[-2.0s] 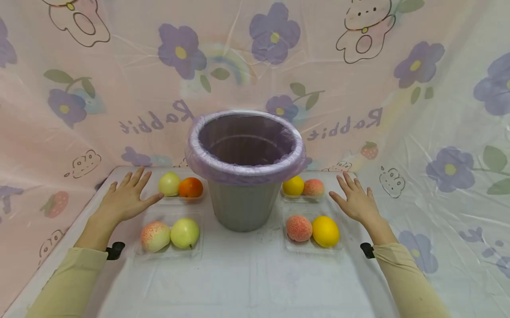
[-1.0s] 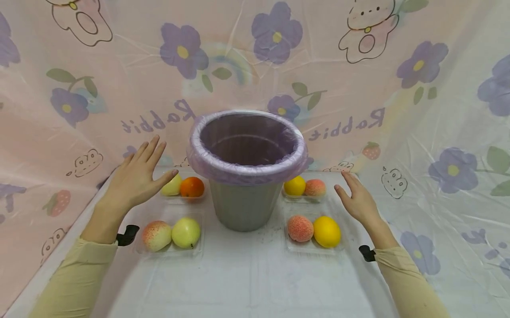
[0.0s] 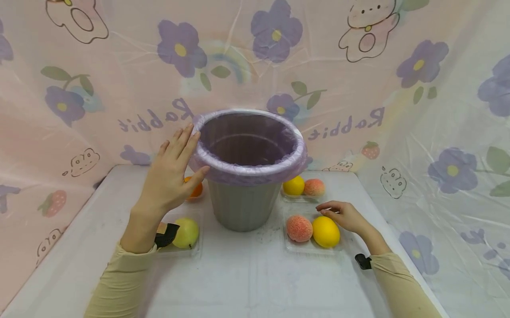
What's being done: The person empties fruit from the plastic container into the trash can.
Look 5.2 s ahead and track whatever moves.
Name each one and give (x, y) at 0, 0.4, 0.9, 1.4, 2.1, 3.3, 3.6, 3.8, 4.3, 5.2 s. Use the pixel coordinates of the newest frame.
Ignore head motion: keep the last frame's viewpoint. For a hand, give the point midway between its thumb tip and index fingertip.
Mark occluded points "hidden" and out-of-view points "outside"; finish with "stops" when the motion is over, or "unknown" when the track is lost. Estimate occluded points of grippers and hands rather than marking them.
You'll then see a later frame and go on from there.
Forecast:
clear plastic container: (312, 238) (312, 238) (312, 238) (313, 239) (315, 240) (324, 205) (332, 191) (340, 178) (348, 150) (317, 117)
pink peach: (300, 229) (300, 229) (300, 229) (299, 230) (300, 229) (312, 191) (320, 177) (329, 163) (338, 134) (302, 104)
large yellow lemon: (326, 231) (326, 231) (326, 231) (326, 234) (328, 235) (339, 210) (347, 197) (355, 186) (366, 160) (333, 125)
left hand: (204, 149) (209, 151) (209, 151) (210, 152) (216, 153) (218, 155) unknown
right hand: (323, 211) (322, 213) (321, 214) (321, 214) (325, 215) (348, 187) (359, 175) (368, 163) (380, 135) (347, 97)

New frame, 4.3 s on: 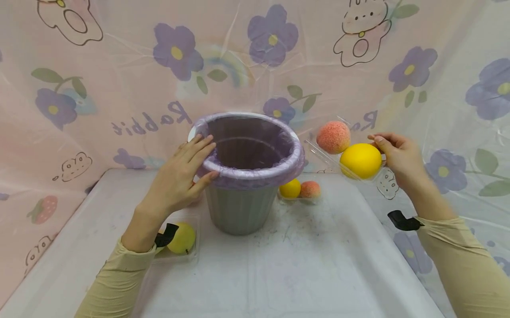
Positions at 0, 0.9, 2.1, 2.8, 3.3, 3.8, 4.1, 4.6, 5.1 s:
clear plastic container: (343, 152) (313, 120) (257, 131) (260, 128) (259, 124) (301, 109) (324, 115) (340, 151) (331, 191)
pink peach: (334, 137) (299, 107) (244, 123) (231, 158) hidden hidden hidden hidden hidden
large yellow lemon: (361, 162) (330, 128) (273, 131) (254, 157) hidden hidden hidden hidden hidden
right hand: (374, 137) (342, 100) (285, 97) (275, 101) (287, 93) (323, 82) (352, 93) (377, 138) (352, 181)

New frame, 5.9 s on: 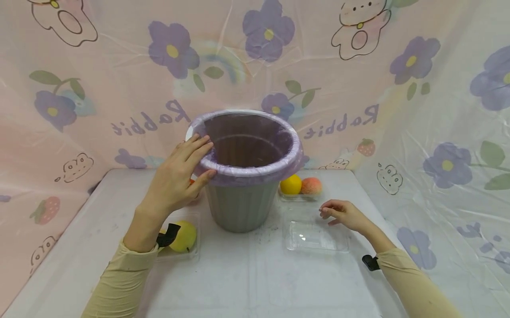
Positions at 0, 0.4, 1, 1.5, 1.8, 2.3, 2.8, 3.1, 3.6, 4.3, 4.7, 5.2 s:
clear plastic container: (301, 193) (301, 193) (301, 193) (301, 193) (301, 193) (301, 193) (302, 192) (301, 192) (300, 190) (310, 181) (321, 170) (330, 150)
yellow lemon: (291, 185) (291, 185) (291, 185) (291, 185) (291, 185) (291, 185) (291, 184) (291, 185) (290, 180) (299, 171) (310, 159) (319, 138)
pink peach: (312, 186) (312, 186) (312, 186) (312, 186) (312, 186) (312, 186) (311, 186) (311, 187) (309, 187) (318, 182) (329, 175) (343, 158)
right hand: (326, 212) (324, 213) (331, 197) (318, 164) (311, 166) (305, 171) (304, 173) (304, 173) (309, 168) (324, 159) (340, 151) (358, 130)

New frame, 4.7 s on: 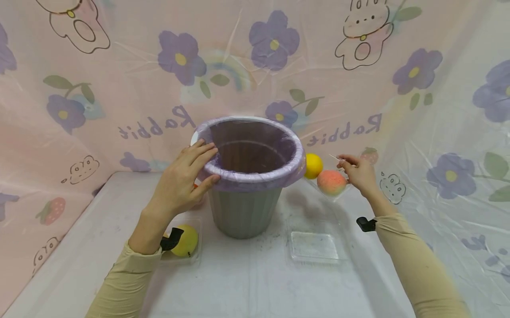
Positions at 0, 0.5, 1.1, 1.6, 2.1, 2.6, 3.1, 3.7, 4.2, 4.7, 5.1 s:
clear plastic container: (324, 177) (333, 157) (329, 133) (294, 126) (263, 126) (253, 135) (255, 135) (261, 128) (270, 119) (302, 109) (324, 118)
yellow lemon: (312, 166) (322, 146) (316, 121) (279, 115) (249, 119) (239, 129) (242, 134) hidden hidden hidden hidden
pink peach: (331, 182) (346, 165) (344, 143) (308, 134) (276, 137) (265, 144) (267, 146) hidden hidden hidden hidden
right hand: (343, 159) (361, 138) (360, 110) (321, 99) (288, 99) (268, 105) (265, 109) (274, 101) (293, 88) (331, 83) (362, 97)

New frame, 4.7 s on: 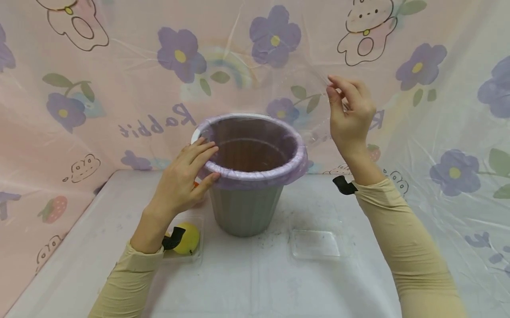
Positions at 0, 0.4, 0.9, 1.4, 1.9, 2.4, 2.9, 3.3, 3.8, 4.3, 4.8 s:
clear plastic container: (303, 106) (327, 115) (339, 146) (334, 173) (324, 186) (317, 195) (312, 199) (309, 205) stops
right hand: (333, 79) (365, 94) (375, 127) (356, 154) (336, 171) (324, 177) (319, 180) (317, 182) (319, 178) (327, 156) (311, 135)

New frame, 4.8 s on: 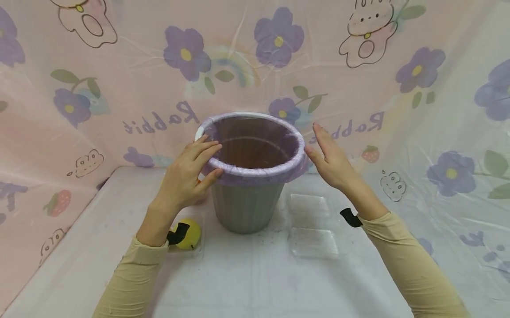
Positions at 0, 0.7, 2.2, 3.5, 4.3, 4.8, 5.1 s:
clear plastic container: (180, 249) (180, 249) (180, 249) (180, 249) (168, 242) stops
left hand: (222, 158) (223, 159) (158, 180) (158, 217) (160, 216) (158, 215) (154, 213)
right hand: (312, 134) (292, 140) unknown

